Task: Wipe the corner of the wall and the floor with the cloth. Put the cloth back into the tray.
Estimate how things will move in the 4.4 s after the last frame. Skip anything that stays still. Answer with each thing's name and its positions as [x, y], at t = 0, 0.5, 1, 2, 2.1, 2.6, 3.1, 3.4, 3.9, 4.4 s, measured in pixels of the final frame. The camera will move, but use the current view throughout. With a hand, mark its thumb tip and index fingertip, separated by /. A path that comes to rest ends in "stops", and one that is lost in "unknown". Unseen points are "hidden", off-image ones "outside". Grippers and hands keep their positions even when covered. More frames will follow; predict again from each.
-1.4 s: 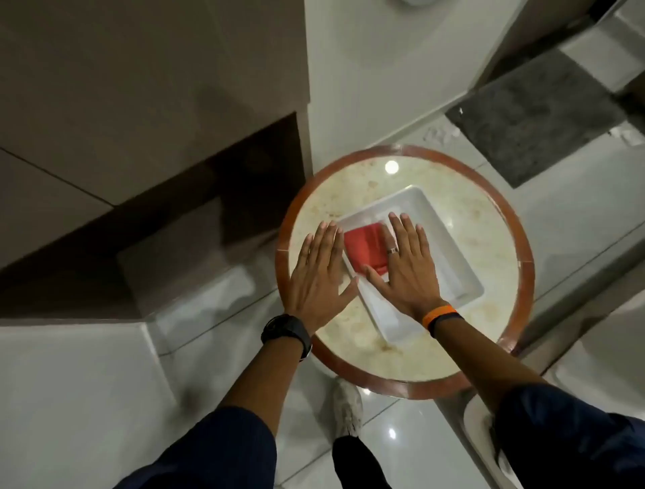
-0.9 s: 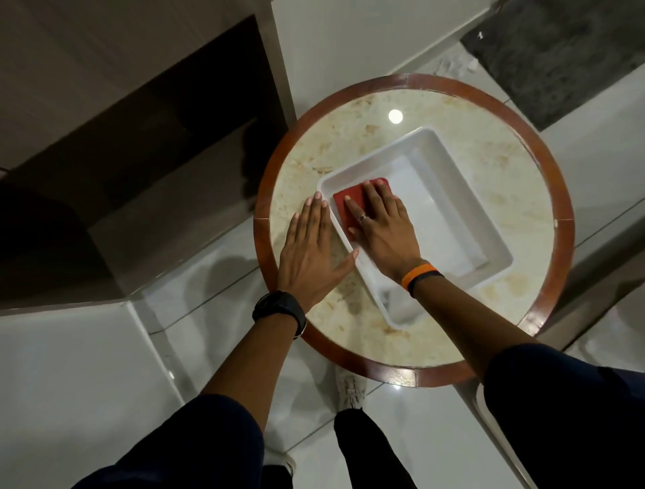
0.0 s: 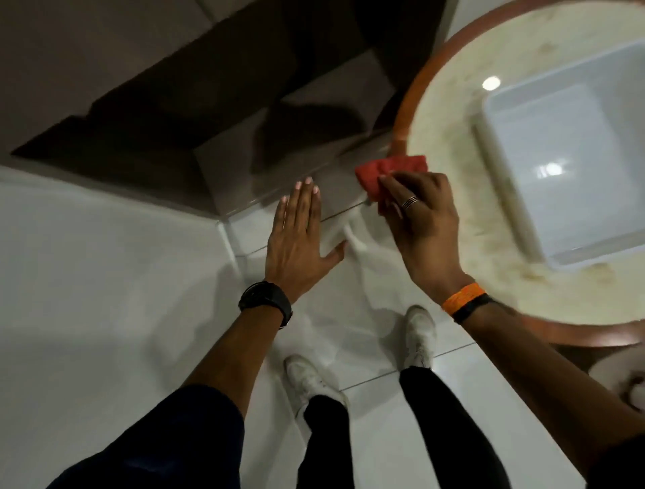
red cloth: [388, 176] [277, 293] [245, 285] [266, 320] [263, 318] [268, 328] [276, 348] [288, 333] [371, 253] [564, 131]
left hand: [347, 238]/[309, 189] [256, 323]/[243, 284] [244, 315]/[238, 283] [250, 326]/[243, 291] [253, 330]/[247, 296] [251, 345]/[246, 308] [259, 349]/[253, 324] [273, 328]/[270, 312] [357, 242]/[362, 232] [533, 166]/[512, 116]
right hand: [394, 199]/[395, 175] [280, 290]/[276, 291] [247, 285]/[249, 275] [260, 321]/[264, 311] [258, 316]/[259, 305] [259, 332]/[266, 321] [282, 340]/[280, 346] [298, 323]/[292, 321] [378, 256]/[392, 238] [570, 149]/[582, 131]

